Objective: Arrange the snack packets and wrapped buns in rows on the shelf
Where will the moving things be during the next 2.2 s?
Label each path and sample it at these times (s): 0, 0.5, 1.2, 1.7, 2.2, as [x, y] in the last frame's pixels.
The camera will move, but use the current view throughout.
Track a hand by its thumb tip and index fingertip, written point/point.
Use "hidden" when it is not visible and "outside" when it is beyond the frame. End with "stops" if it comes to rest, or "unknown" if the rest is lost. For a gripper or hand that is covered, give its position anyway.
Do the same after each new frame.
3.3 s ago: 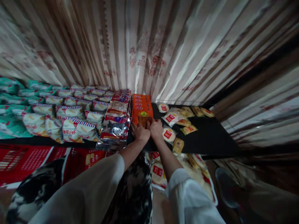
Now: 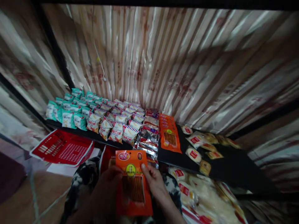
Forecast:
orange snack stick packet: [133, 183] [174, 194] [185, 179] [183, 157] [176, 147]
left hand: [122, 175]/[122, 176] [166, 181]/[165, 172] [177, 173]/[180, 165] [180, 166]/[179, 158] [178, 155]/[177, 153]
right hand: [141, 165]/[136, 171] [182, 165]/[176, 169] [194, 174]/[192, 166] [189, 155]/[189, 149] [181, 145]/[183, 140]

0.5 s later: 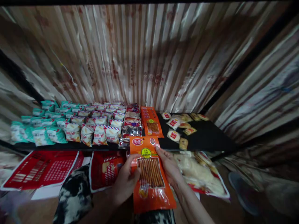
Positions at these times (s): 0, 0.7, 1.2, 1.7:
orange snack stick packet: [150, 174] [164, 158] [162, 140] [157, 132]
left hand: [141, 165]/[142, 157] [156, 155]/[159, 147] [160, 148]/[159, 142] [158, 139]/[158, 138]
right hand: [155, 146]/[152, 151] [169, 152]/[168, 145] [166, 137]/[167, 131] [162, 130]/[163, 124]

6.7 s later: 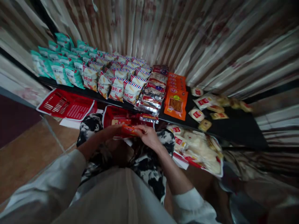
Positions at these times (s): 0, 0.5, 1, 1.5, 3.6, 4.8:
orange snack stick packet: [129, 131] [145, 133] [170, 132] [184, 126] [177, 109] [177, 109]
right hand: [136, 130]/[132, 129] [160, 120]/[158, 117] [195, 130]/[186, 125] [194, 132]/[198, 124] [179, 120]/[177, 118] [134, 124]/[132, 125]

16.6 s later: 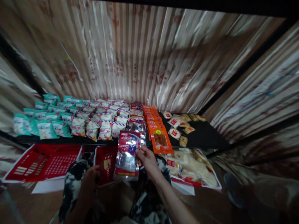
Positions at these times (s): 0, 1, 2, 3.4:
silver and red foil snack packet: [128, 156] [151, 159] [137, 126] [134, 126]
left hand: [100, 170]/[102, 168] [142, 173]/[140, 160] [136, 128]/[134, 127] [155, 160]/[153, 160]
right hand: [135, 149]/[136, 153] [159, 153]/[161, 158] [144, 116]/[143, 113] [144, 122]/[141, 119]

